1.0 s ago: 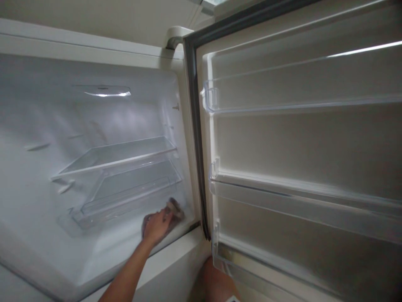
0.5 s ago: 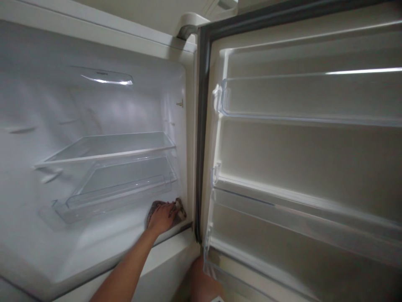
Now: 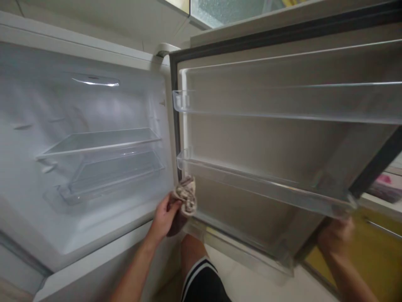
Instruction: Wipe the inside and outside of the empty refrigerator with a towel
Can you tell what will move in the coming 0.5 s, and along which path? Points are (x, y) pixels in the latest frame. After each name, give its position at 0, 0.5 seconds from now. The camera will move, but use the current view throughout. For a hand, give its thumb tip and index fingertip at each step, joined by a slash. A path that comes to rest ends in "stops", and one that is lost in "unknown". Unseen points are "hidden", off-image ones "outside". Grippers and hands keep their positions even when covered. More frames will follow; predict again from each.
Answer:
brown and beige towel: (184, 202) (239, 251)
refrigerator door with clear racks: (264, 147) (247, 142)
left hand: (180, 201)/(186, 199) (256, 273)/(233, 249)
right hand: (344, 212)/(325, 210) (356, 220)/(329, 213)

